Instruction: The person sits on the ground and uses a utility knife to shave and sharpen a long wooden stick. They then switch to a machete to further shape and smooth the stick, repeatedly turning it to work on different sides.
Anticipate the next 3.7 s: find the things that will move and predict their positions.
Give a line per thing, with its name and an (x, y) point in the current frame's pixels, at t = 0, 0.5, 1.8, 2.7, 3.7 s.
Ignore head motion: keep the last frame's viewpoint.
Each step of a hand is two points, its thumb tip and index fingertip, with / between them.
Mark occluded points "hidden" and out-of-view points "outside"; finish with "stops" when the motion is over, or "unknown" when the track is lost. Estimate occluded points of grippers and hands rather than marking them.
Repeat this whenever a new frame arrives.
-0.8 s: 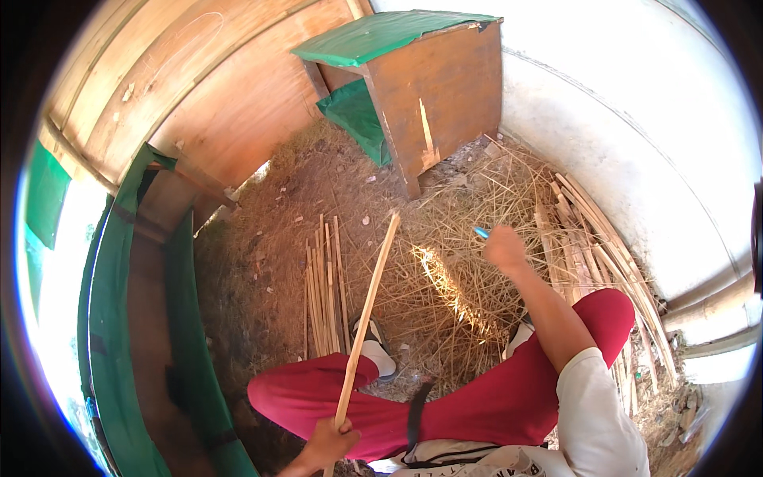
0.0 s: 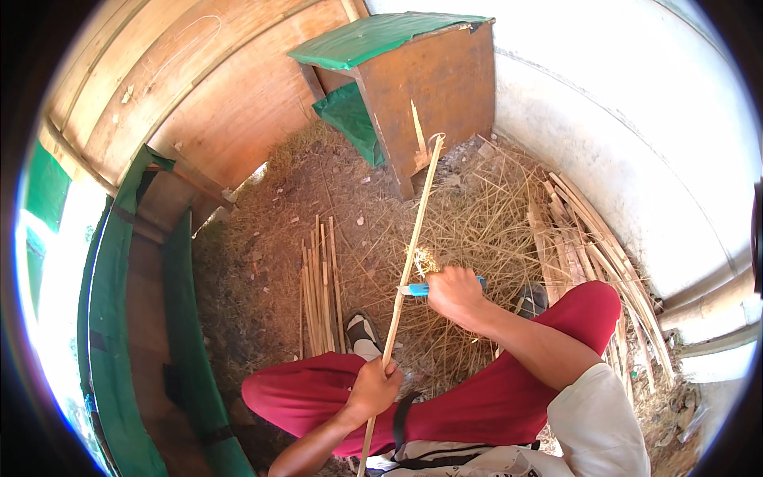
long wooden stick: (397, 308) (400, 313) (403, 360) (392, 364) (397, 306)
blue utility knife: (441, 286) (445, 285) (482, 261) (473, 264) (447, 264)
left hand: (398, 371)/(384, 379) (399, 369)/(392, 374) (368, 445)/(358, 448) (357, 447)/(347, 450) (401, 401)/(376, 400)
right hand: (439, 290)/(443, 293) (439, 288)/(443, 289) (473, 257)/(476, 260) (466, 263)/(468, 267) (413, 249)/(416, 261)

